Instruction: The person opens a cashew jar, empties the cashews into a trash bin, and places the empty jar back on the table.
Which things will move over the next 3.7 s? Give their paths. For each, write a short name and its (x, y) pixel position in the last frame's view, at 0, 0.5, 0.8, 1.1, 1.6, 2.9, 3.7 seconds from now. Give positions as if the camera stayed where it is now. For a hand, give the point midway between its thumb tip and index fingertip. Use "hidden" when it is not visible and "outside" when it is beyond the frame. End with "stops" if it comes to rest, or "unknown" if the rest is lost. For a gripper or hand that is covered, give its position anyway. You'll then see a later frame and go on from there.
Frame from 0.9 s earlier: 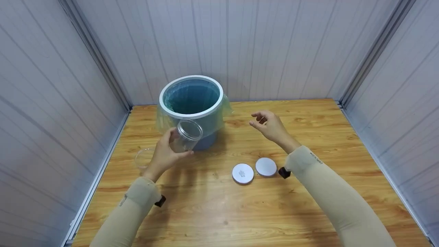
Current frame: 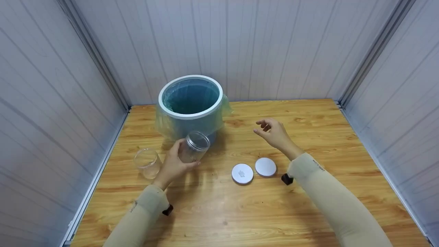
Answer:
clear plastic jar: (194, 148) (200, 152) (204, 154) (207, 156) (213, 158) (213, 162) (205, 167)
left hand: (193, 150) (197, 155) (201, 158) (205, 159) (211, 162) (211, 164) (207, 167)
right hand: (253, 126) (255, 129) (256, 130) (257, 132) (258, 134) (262, 140) (261, 141)

